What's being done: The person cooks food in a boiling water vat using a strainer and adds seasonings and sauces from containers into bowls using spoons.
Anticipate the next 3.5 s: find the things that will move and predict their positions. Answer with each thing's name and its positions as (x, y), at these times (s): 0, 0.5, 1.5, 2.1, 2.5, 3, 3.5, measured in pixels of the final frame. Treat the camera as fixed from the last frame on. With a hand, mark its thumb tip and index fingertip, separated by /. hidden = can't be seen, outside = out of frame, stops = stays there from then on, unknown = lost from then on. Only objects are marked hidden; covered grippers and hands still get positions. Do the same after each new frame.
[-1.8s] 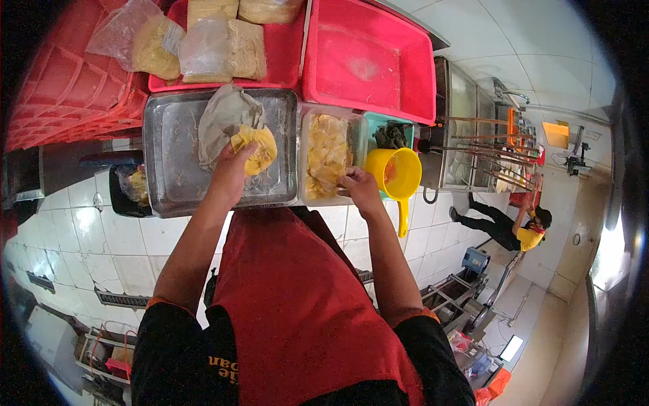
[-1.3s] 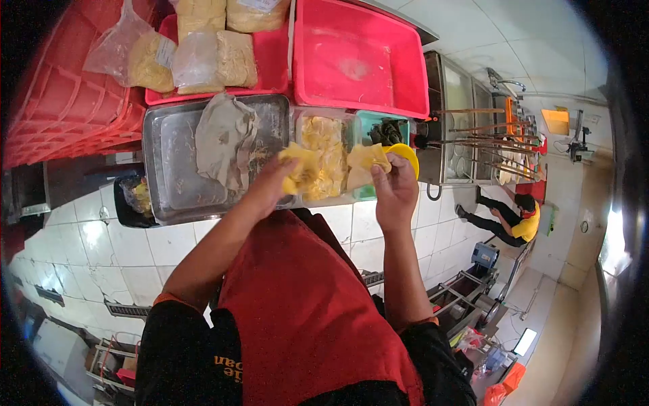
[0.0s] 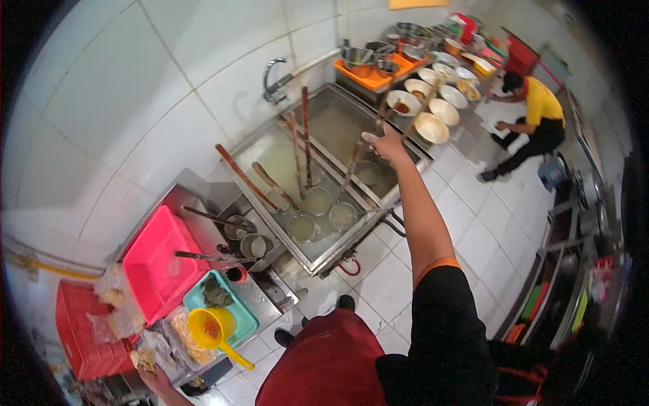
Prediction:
bunch of yellow wontons: (144, 359) (158, 389) (137, 352) (138, 294) (138, 293) (123, 184) (268, 137)
long-handled metal strainer: (367, 172) (377, 144) (129, 172) (194, 256) (186, 260) (161, 158) (277, 135)
left hand: (149, 359)/(142, 354) (153, 391)/(150, 383) (131, 354)/(132, 348) (139, 298)/(133, 287) (145, 288)/(138, 278) (137, 363)/(139, 362) outside
right hand: (368, 131)/(373, 129) (376, 80)/(380, 89) (27, 220)/(40, 219) (116, 255)/(122, 253) (117, 255)/(123, 251) (66, 72)/(90, 62) (253, 65)/(262, 71)

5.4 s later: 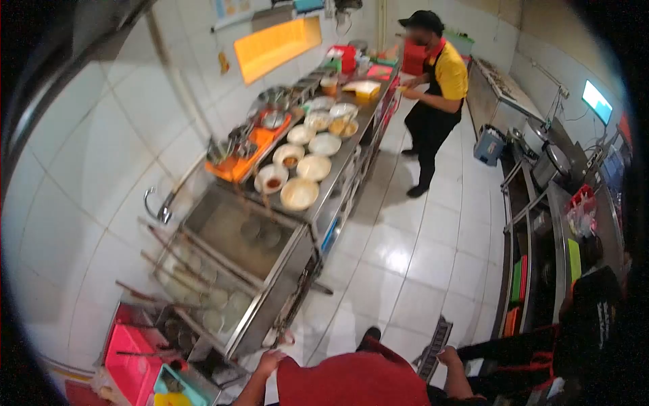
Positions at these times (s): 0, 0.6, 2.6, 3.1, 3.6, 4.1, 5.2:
left hand: (283, 351)/(286, 347) (448, 152)/(446, 150) (394, 205)/(390, 208) (414, 191)/(410, 195) unknown
right hand: (439, 348)/(440, 351) (440, 186)/(445, 167) (441, 111)/(442, 112) (423, 122)/(424, 124) unknown

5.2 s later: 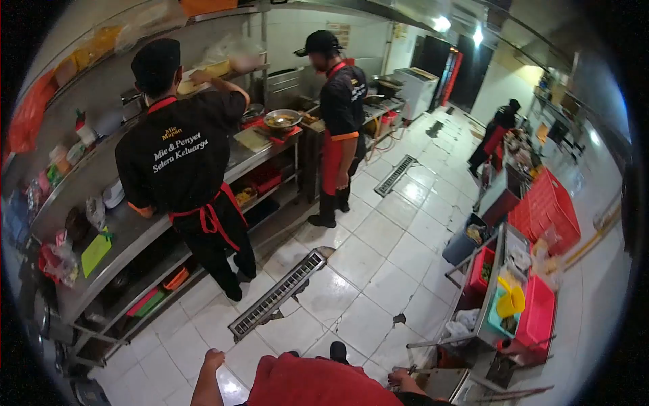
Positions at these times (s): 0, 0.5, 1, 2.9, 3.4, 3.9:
left hand: (223, 352)/(222, 355) (300, 385)/(299, 382) (383, 230)/(378, 231) (439, 148)/(438, 152) (421, 134)/(420, 136) (410, 101)/(408, 104)
right hand: (386, 377)/(388, 378) (398, 267)/(398, 268) (459, 289)/(461, 291) (477, 142)/(477, 144) (469, 135)/(469, 136) (458, 125)/(459, 127)

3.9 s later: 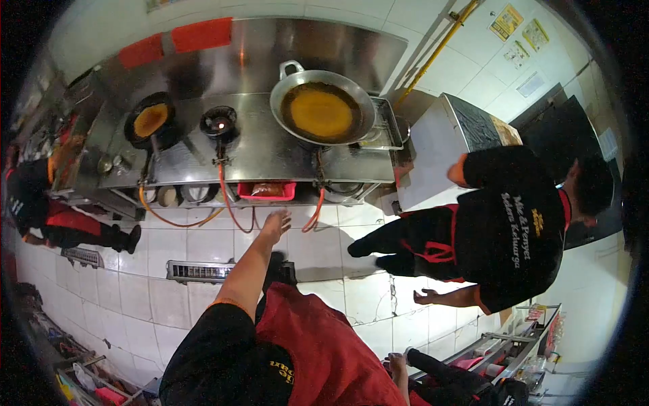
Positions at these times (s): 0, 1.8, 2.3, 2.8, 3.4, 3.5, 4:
left hand: (284, 207)/(286, 206) (178, 310)/(177, 309) (152, 365)/(154, 366) (149, 391)/(152, 392) (108, 383)/(111, 383) (112, 380)/(114, 381) (65, 357)/(67, 359)
right hand: (387, 351)/(388, 352) (330, 372)/(328, 370) (188, 299)/(192, 299) (151, 273)/(154, 274) (51, 313)/(53, 310) (49, 315)/(50, 312) (65, 278)/(67, 277)

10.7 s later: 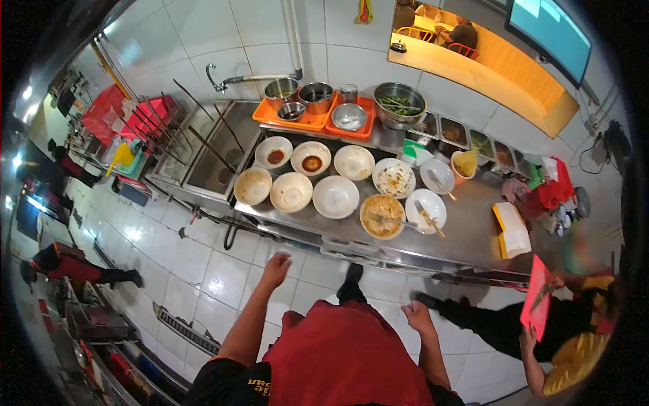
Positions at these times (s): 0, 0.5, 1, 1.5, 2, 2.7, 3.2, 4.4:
steel pot of yellow oil: (281, 93) (281, 93) (281, 89) (268, 81) (276, 135) (314, 142) (304, 145) (298, 157)
small metal oil ladle: hidden hidden (282, 94) (266, 86) (282, 144) (322, 155) (356, 154) (337, 179)
left hand: (287, 259)/(286, 254) (276, 101)/(274, 105) (272, 92)/(271, 94) (254, 88)/(249, 90) (262, 144)/(255, 145) (300, 147)/(293, 146) (290, 150)/(284, 149) (289, 157)/(284, 154)
right hand: (403, 305)/(408, 309) (395, 206)/(399, 208) (386, 214)/(389, 219) (296, 141)/(308, 131) (297, 140)/(302, 145) (343, 148)/(343, 156) (359, 164)/(364, 163) (351, 183)/(348, 190)

